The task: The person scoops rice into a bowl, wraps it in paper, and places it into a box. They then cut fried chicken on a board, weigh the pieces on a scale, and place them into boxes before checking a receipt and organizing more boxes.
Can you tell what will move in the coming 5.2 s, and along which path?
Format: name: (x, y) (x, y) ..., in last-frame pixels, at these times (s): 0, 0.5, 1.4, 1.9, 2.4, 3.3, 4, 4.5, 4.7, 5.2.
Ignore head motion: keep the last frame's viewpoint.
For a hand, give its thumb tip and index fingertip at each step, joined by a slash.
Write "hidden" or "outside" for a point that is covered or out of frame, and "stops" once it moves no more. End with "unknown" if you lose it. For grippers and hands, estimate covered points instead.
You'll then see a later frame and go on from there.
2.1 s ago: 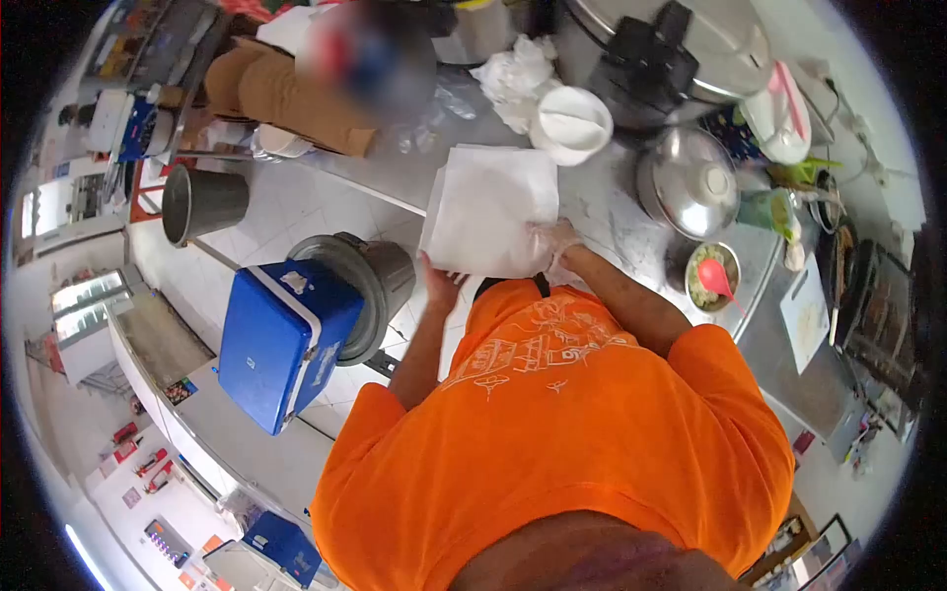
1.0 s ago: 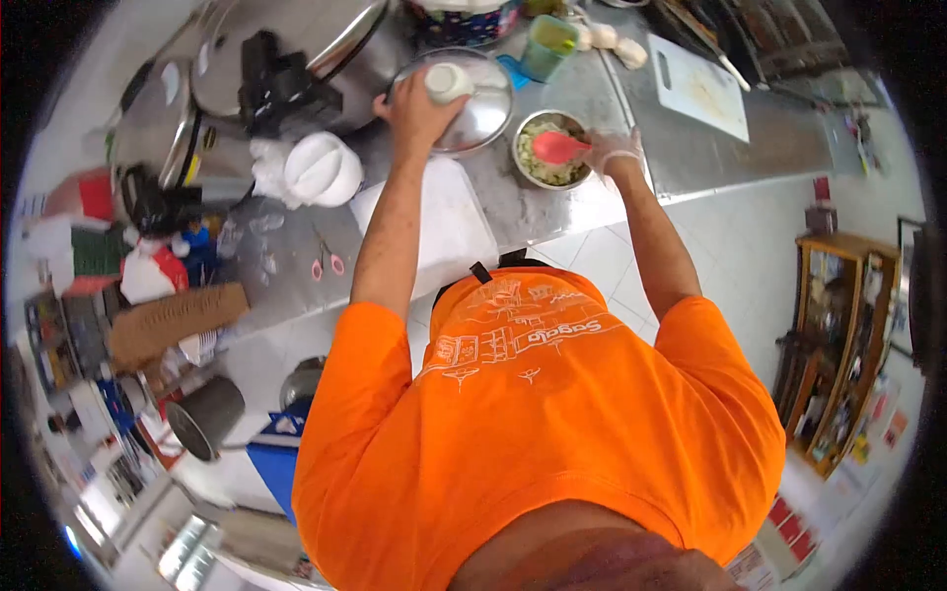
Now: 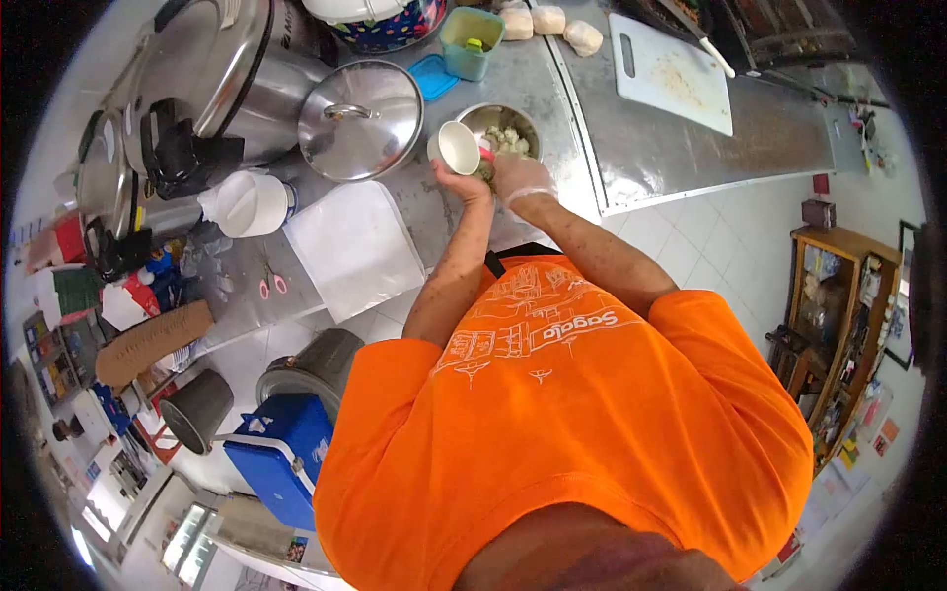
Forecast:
small white bowl: (456, 148) (433, 156) (427, 165) (427, 172) (445, 151) (440, 149) (471, 121) (474, 129) (450, 141) (440, 141)
red rice paddle: (487, 154) (510, 125) (498, 150) (510, 133) (515, 126) (520, 124) (479, 114) (480, 130) (492, 118) (482, 139)
left hand: (428, 162)/(442, 136) (404, 172)/(416, 144) (393, 179)/(409, 151) (392, 190)/(410, 159) (408, 164)/(434, 136) (414, 153)/(423, 142) (443, 119)/(476, 106) (443, 120)/(476, 120) (424, 139)/(453, 131) (411, 151)/(427, 133)
right hand: (501, 170)/(504, 172) (526, 127)/(535, 132) (519, 158)/(530, 162) (536, 150)/(543, 151) (532, 136)/(538, 137) (539, 135)/(536, 130) (516, 143)/(509, 129) (512, 149)/(510, 158) (520, 131)/(525, 137) (501, 153)/(502, 151)

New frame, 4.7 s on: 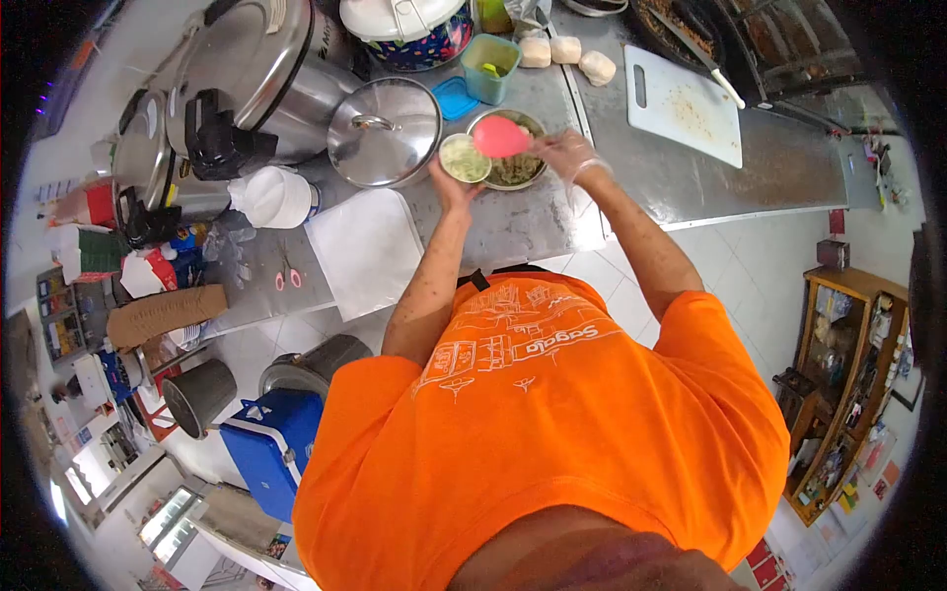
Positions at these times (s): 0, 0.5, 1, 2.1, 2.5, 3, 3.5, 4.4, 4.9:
small white bowl: (465, 158) (457, 158) (465, 157) (495, 148) (487, 138) (462, 158) (368, 243) (487, 154) (487, 154)
red rice paddle: (503, 139) (495, 159) (526, 141) (500, 128) (494, 136) (504, 122) (489, 157) (524, 167) (524, 167)
molded green rice portion: (465, 158) (456, 156) (466, 155) (498, 149) (482, 154) (460, 160) (415, 197) (354, 252) (354, 252)
left hand: (440, 153)/(468, 148) (428, 164)/(444, 149) (443, 151)/(465, 145) (474, 131)/(487, 130) (461, 129)/(490, 125) (425, 156)/(456, 144) (378, 249)/(353, 238) (377, 213)/(359, 211) (313, 235)/(310, 237)
right hand: (527, 151)/(532, 157) (510, 172)/(512, 170) (537, 154)/(543, 155) (521, 149)/(530, 169) (513, 155)/(520, 171) (516, 152)/(527, 161) (508, 166)/(522, 158) (531, 212)/(532, 208) (394, 254)/(398, 250)

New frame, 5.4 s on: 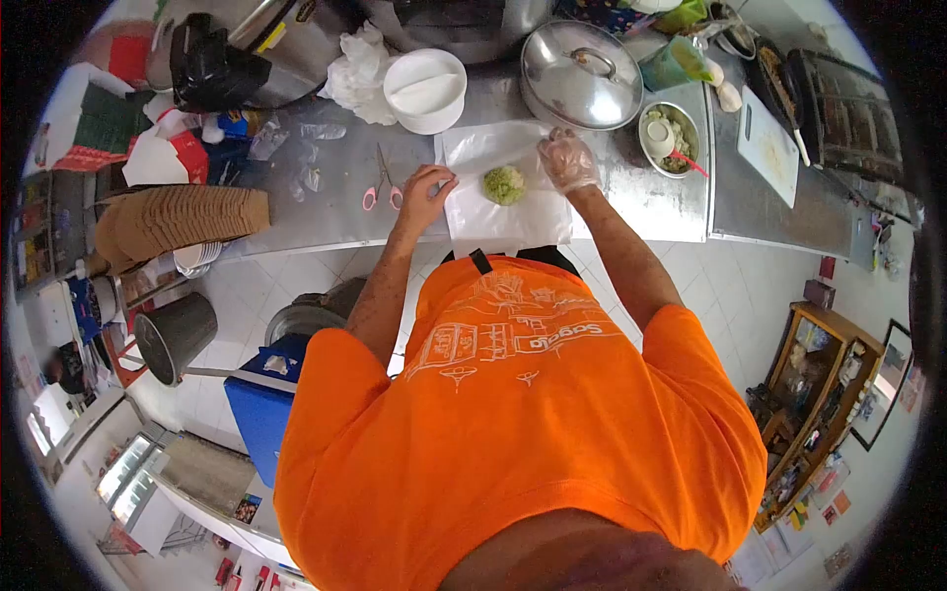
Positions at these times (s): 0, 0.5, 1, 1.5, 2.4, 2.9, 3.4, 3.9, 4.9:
white wrapping paper: (505, 186) (511, 199) (512, 202) (512, 204) (523, 198) (519, 199) (513, 186) (507, 184) (507, 175)
molded green rice portion: (503, 185) (520, 195) (512, 195) (511, 195) hidden hidden hidden hidden hidden
left hand: (455, 182)/(451, 176) (516, 199)/(514, 168) (514, 219)/(507, 182) (518, 222)/(509, 182) (503, 195)/(503, 183) (500, 190)/(495, 179) (490, 194)/(488, 185) (488, 194)/(484, 185) (482, 176)/(479, 170)
right hand: (548, 155)/(543, 146) (548, 199)/(547, 193) (557, 167)/(554, 156) (543, 205)/(552, 202) (552, 204)/(555, 182) (546, 169)/(555, 163) (543, 164)/(536, 159) (528, 170)/(530, 158) (532, 182)/(535, 178)

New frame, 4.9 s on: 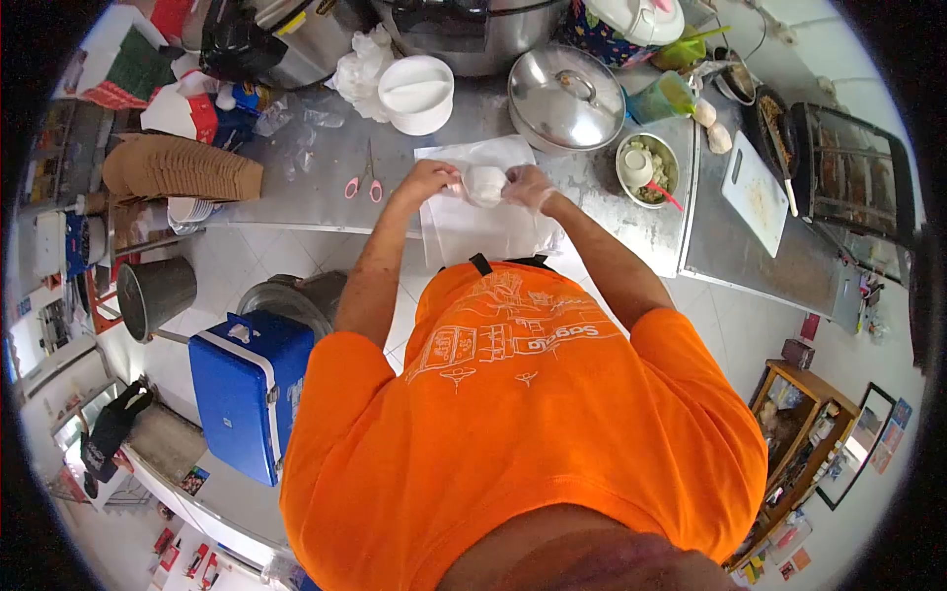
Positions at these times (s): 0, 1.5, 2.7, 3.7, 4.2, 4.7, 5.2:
small white bowl: (636, 165) (636, 165) (620, 150) (628, 139) (668, 157) (646, 155) (639, 163)
red rice paddle: (661, 192) (661, 192) (670, 154) (641, 167) (685, 153) (669, 157) (659, 163)
white wrapping paper: (482, 185) (593, 226) (624, 232) stops
molded green rice portion: hidden hidden hidden hidden (678, 161) (660, 164) (642, 167)
left hand: (457, 181)/(456, 175) (603, 218)/(593, 184) (616, 145)/(607, 134) (626, 134)/(605, 123) (662, 139)/(656, 130) (629, 141)/(649, 147) (633, 142)/(648, 149)
right hand: (502, 192)/(507, 189) (615, 213)/(606, 209) (683, 178)/(680, 178) (647, 183)/(642, 183) (702, 172)/(696, 164) (692, 189)/(692, 170) (685, 179)/(680, 179)

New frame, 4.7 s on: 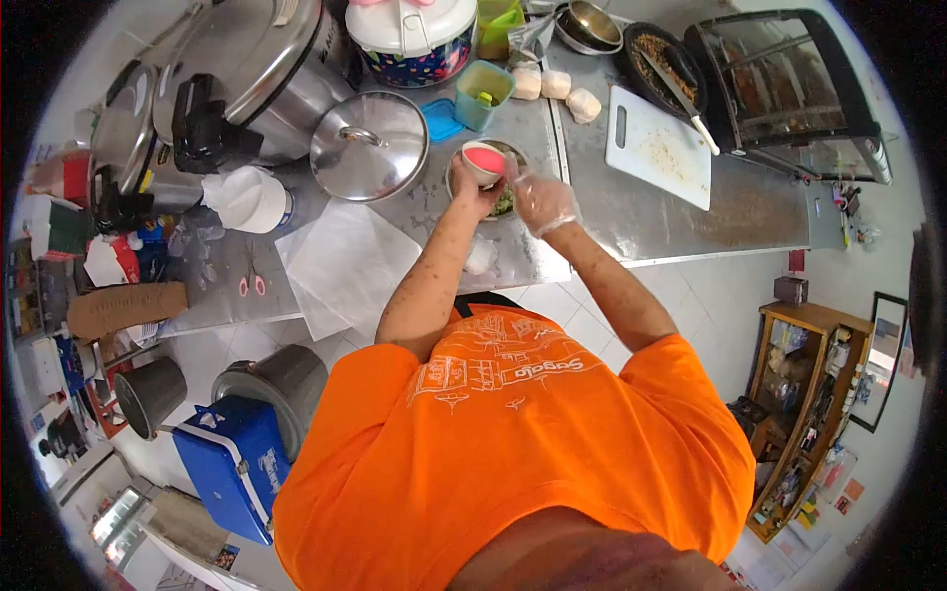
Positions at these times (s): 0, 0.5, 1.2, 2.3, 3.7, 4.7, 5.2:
small white bowl: (482, 163) (469, 177) (468, 169) (501, 172) (496, 169) (475, 178) (351, 254)
red rice paddle: (487, 160) (488, 168) hidden (515, 166) (517, 172) (491, 186) (476, 195)
molded green rice portion: (487, 169) (467, 182) (470, 167) hidden (498, 168) (473, 181) (338, 264)
left hand: (450, 159)/(481, 153) (444, 161)/(472, 158) (438, 165)/(448, 160) (484, 146)/(499, 158) (475, 152)/(491, 153) (430, 183)/(432, 179) (328, 303)/(311, 303)
right hand: (521, 185)/(517, 162) (516, 175)/(519, 175) (523, 178)/(527, 178) (529, 192)/(537, 193) (534, 183)/(524, 212) (498, 167)/(465, 166) (343, 244)/(336, 242)

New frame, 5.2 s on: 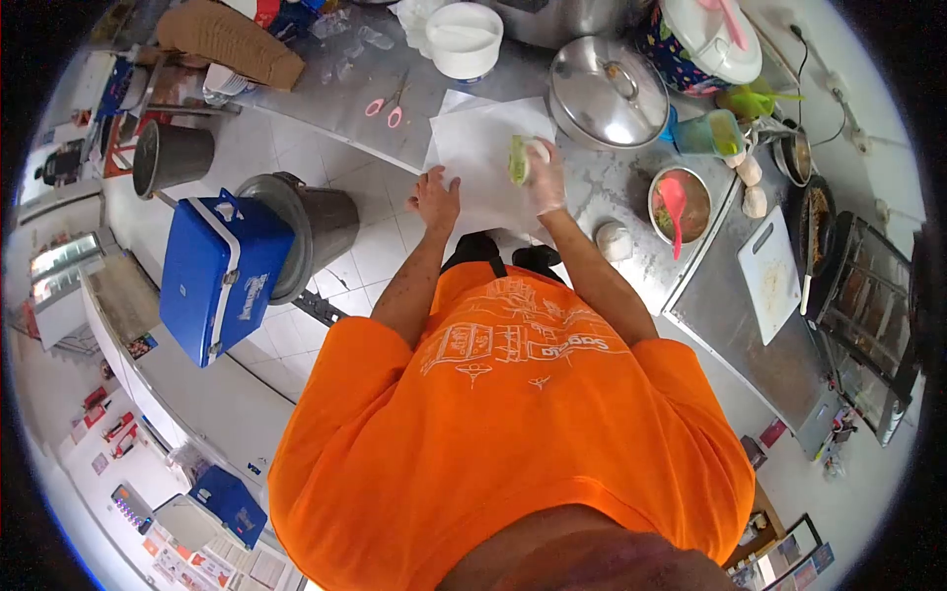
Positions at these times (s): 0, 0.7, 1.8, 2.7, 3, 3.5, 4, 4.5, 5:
small white bowl: (527, 160) (571, 182) (686, 198) stops
molded green rice portion: (518, 160) (491, 151) (493, 156) (492, 157) (492, 157) (492, 157) (490, 169) stops
left hand: (457, 182)/(439, 169) (449, 161)/(437, 145) (501, 230)/(505, 206) (451, 194)/(455, 190) (460, 203)/(465, 200) (493, 115)/(503, 99) (446, 146)/(459, 144) (436, 135)/(444, 133) (456, 142)/(476, 122)
right hand: (538, 148)/(526, 140) (548, 177)/(576, 160) (508, 160)/(513, 156) (525, 179)/(539, 187) (553, 160)/(569, 147) (541, 159)/(549, 155) (541, 194)/(544, 192) (542, 187)/(546, 179) (536, 200)/(538, 196)

